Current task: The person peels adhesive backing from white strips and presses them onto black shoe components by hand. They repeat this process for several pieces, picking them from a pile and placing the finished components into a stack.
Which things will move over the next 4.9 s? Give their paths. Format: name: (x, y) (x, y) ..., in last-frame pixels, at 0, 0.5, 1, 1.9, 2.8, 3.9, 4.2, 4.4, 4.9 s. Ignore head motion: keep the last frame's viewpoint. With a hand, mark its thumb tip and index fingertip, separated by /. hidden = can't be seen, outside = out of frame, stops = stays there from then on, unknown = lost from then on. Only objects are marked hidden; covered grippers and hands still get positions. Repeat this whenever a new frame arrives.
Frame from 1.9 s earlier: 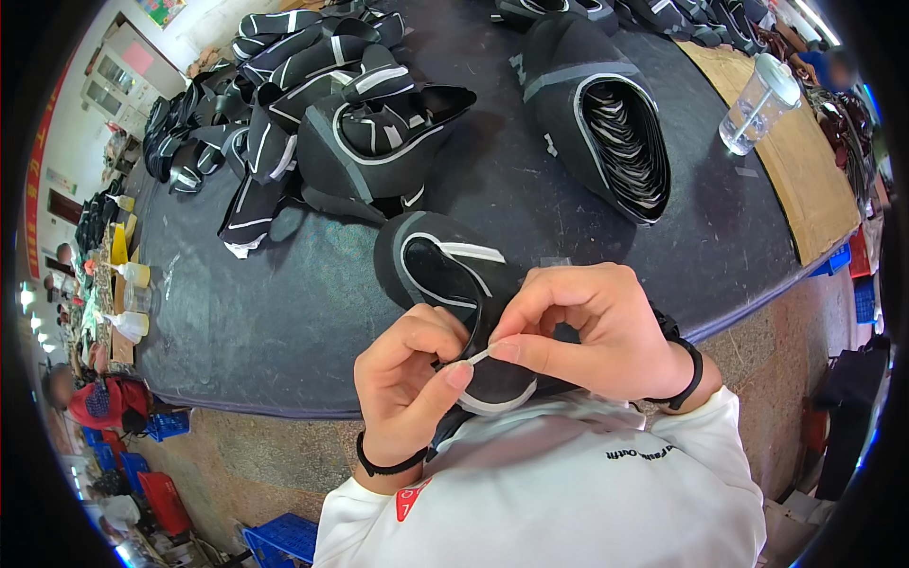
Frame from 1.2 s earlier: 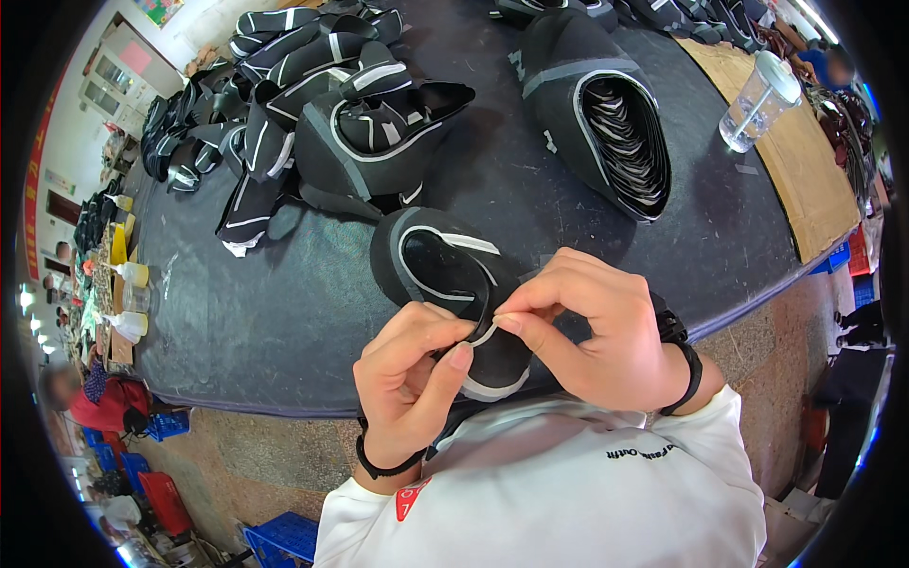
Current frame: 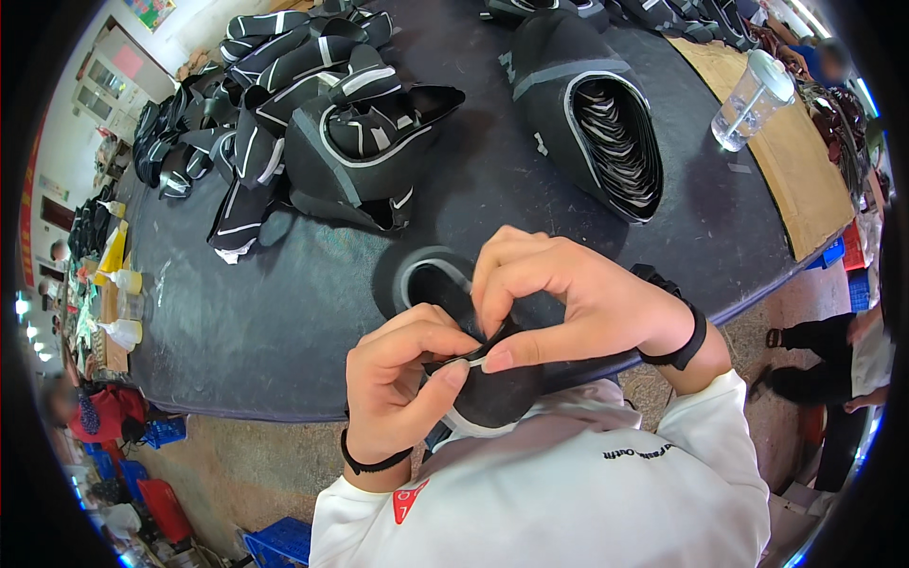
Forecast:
black shoe upper with white trim: (452, 315) (464, 318) (478, 333) (607, 148) (600, 125) (581, 116) (588, 107) (585, 108) (588, 98)
black shoe upper with white trim: (359, 156) (359, 156) (359, 156) (359, 156) (385, 154) (449, 270) (406, 217) (461, 217) (459, 245)
left hand: (463, 368)/(473, 349) (480, 394)/(466, 384) (503, 454)/(474, 428) (350, 311)/(329, 267) (361, 145)/(332, 183) (496, 313)/(479, 315) (435, 276)/(435, 253) (470, 283)/(432, 227) (479, 324)/(464, 246)
right hand: (502, 367)/(493, 338) (516, 396)/(508, 384) (545, 447)/(577, 410) (653, 280)/(634, 262) (651, 247)/(648, 221) (617, 91)/(618, 69) (642, 83)/(639, 63) (632, 91)/(633, 70) (558, 153)/(516, 140)

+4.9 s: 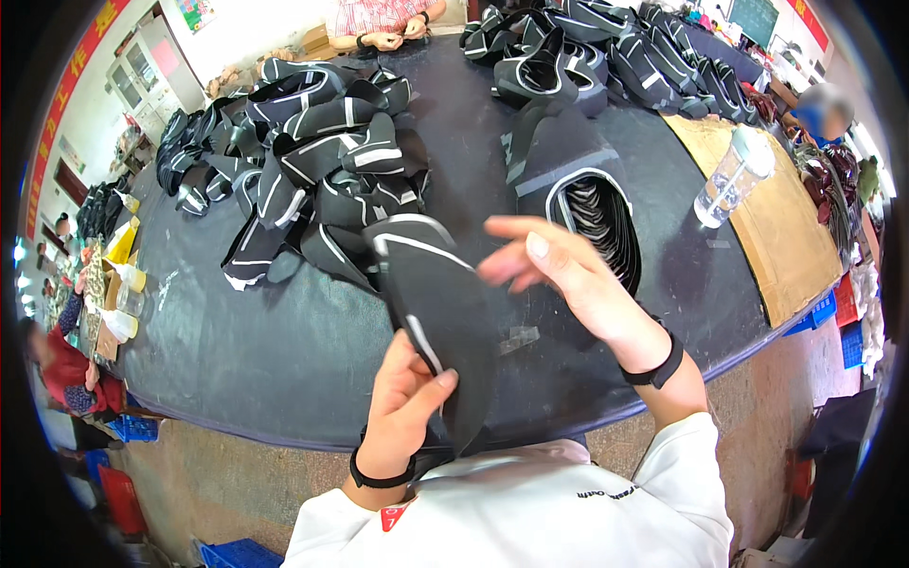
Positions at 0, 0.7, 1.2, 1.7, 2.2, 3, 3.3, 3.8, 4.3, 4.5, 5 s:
black shoe upper with white trim: (436, 312) (403, 281) (425, 282) (426, 294) (414, 290) (425, 289) (424, 288) (411, 275) (407, 256) stops
left hand: (449, 378)/(443, 313) (434, 363)/(425, 314) (472, 373)/(459, 334) (482, 382)/(475, 353) (468, 372)/(453, 358) (455, 345)/(454, 332) (463, 346)/(463, 336) (462, 325)/(459, 310) (416, 291)/(431, 333) (401, 288)/(423, 332) (440, 301)/(451, 319)
right hand: (523, 245)/(496, 228) (491, 328)/(472, 304) (510, 337)/(480, 309) (506, 328)/(503, 317) (497, 340)/(502, 332) (497, 322)/(491, 306) (496, 334)/(486, 315) (491, 355)/(497, 341) (464, 362)/(468, 353) (461, 359)/(462, 353) (470, 355)/(466, 347)

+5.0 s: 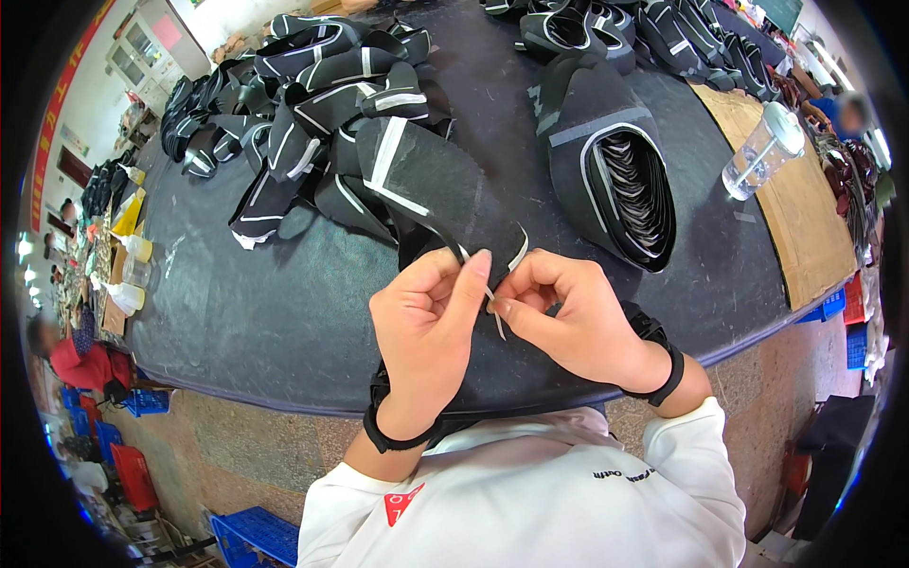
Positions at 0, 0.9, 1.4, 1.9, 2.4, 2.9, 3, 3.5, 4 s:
black shoe upper with white trim: (433, 199) (412, 236) (421, 231) (421, 233) (419, 240) (425, 242) (424, 245) (441, 270) (438, 280)
left hand: (476, 248)/(487, 269) (392, 232)/(411, 269) (468, 281)/(447, 229) (473, 277)/(461, 239) (478, 273)/(477, 250) (483, 285)/(484, 260) (481, 291)/(485, 258) (478, 358)/(482, 333) (469, 374)/(470, 357)
right hand: (505, 310)/(500, 301) (515, 313)/(508, 286) (515, 287)/(506, 257) (525, 287)/(510, 257) (532, 284)/(521, 262) (521, 288)/(503, 259) (534, 298)/(508, 275) (537, 314)/(541, 306) (527, 341)/(510, 335)

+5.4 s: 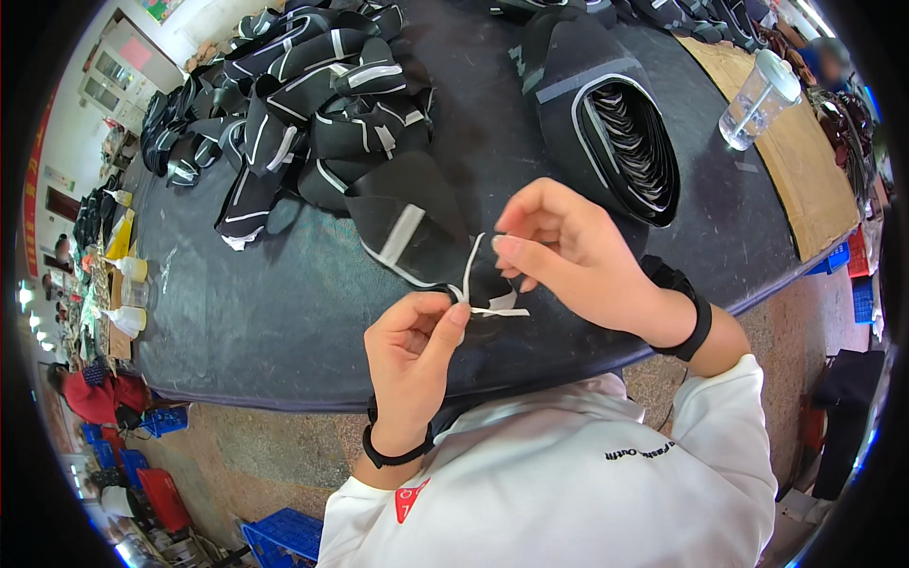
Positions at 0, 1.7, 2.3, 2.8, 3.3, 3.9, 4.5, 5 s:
black shoe upper with white trim: (423, 239) (422, 236) (425, 232) (420, 221) (432, 224) (444, 252) (463, 268) (469, 274)
left hand: (467, 310)/(467, 305) (448, 309)/(445, 303) (443, 264)/(441, 265) (442, 230)/(441, 232) (430, 220)/(440, 219) (507, 340)/(473, 295) (482, 407)/(463, 397) (475, 412)/(452, 404)
right hand: (493, 257)/(504, 241) (463, 286)/(460, 280) (480, 315)/(470, 298) (495, 295)/(485, 276) (493, 288)/(483, 262) (524, 344)/(524, 319) (509, 366)/(499, 359) (491, 370)/(495, 359)

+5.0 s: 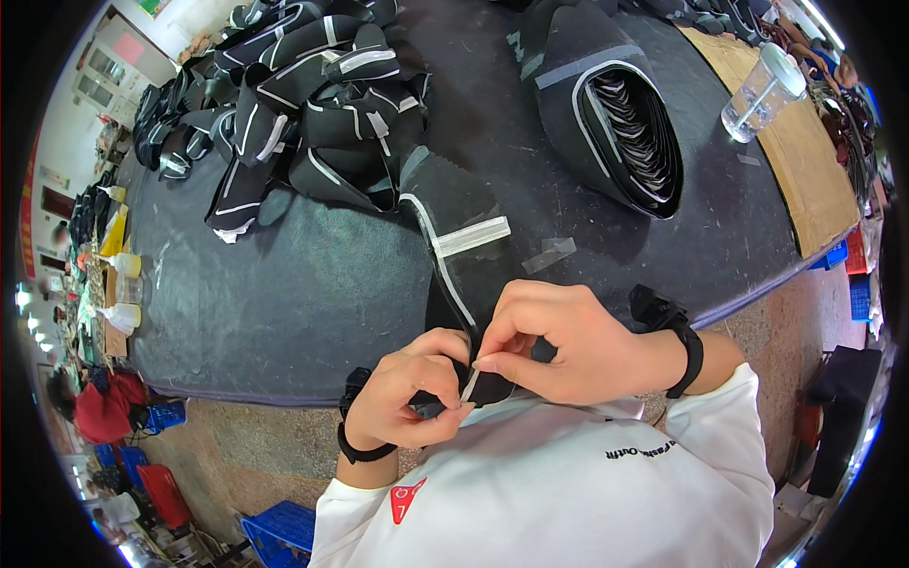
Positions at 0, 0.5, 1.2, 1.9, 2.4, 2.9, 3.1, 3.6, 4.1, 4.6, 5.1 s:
black shoe upper with white trim: (466, 270) (469, 263) (510, 320) (638, 132) (603, 101) (598, 95) stops
black shoe upper with white trim: (349, 152) (349, 152) (349, 152) (405, 167) (416, 192) (465, 214) (464, 215) (466, 217) (448, 199) (449, 214) (451, 215)
left hand: (472, 410)/(448, 404) (469, 410)/(451, 399) (514, 444)/(483, 416) (442, 239)/(430, 230) (396, 270)/(385, 235) (462, 287)/(449, 249) (478, 290)/(467, 253) (502, 302)/(492, 271) (496, 264)/(492, 235) (459, 248)/(484, 253) (469, 240)/(499, 239)
right hand: (488, 368)/(493, 357) (485, 381)/(476, 332) (533, 473)/(538, 429) (686, 274)/(663, 256) (650, 229)/(641, 172) (552, 264)/(539, 235) (538, 270)/(520, 240) (549, 270)/(542, 253) (528, 296)/(531, 280) (519, 296)/(523, 285) (520, 296)/(526, 285)

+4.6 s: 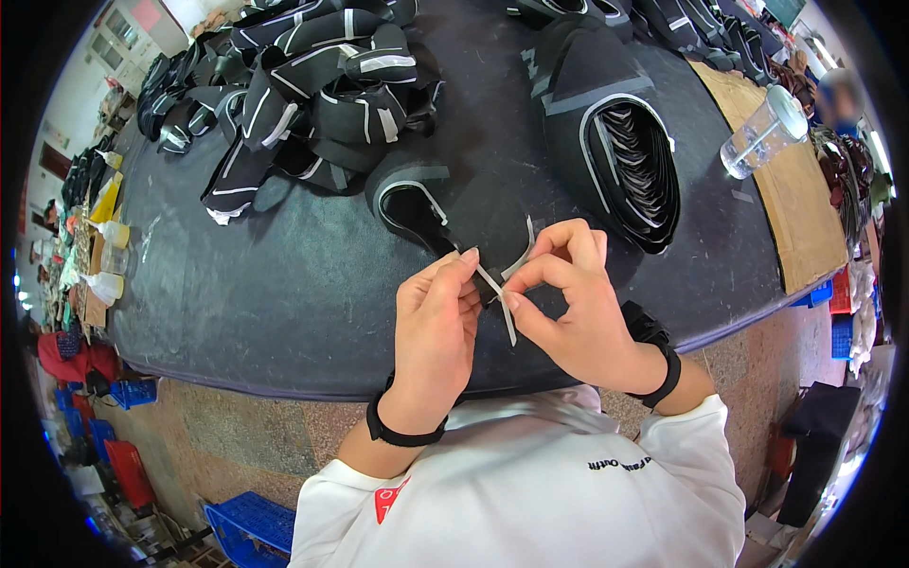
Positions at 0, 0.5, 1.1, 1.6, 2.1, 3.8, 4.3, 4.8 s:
black shoe upper with white trim: (454, 220) (457, 221) (444, 220) (432, 246) (438, 250) (452, 262) stops
left hand: (458, 254)/(482, 262) (470, 247)/(498, 249) (465, 249)/(491, 266) (439, 248)/(461, 260) (484, 299)/(444, 220) (489, 307)/(491, 271) (496, 316)/(495, 285) (494, 308)/(495, 299)
right hand: (511, 307)/(516, 296) (512, 307)/(519, 297) (504, 299)/(510, 289) (540, 254)/(542, 241) (533, 293)/(523, 258) (546, 233)/(546, 217) (525, 281)/(515, 269) (508, 278)/(505, 268)

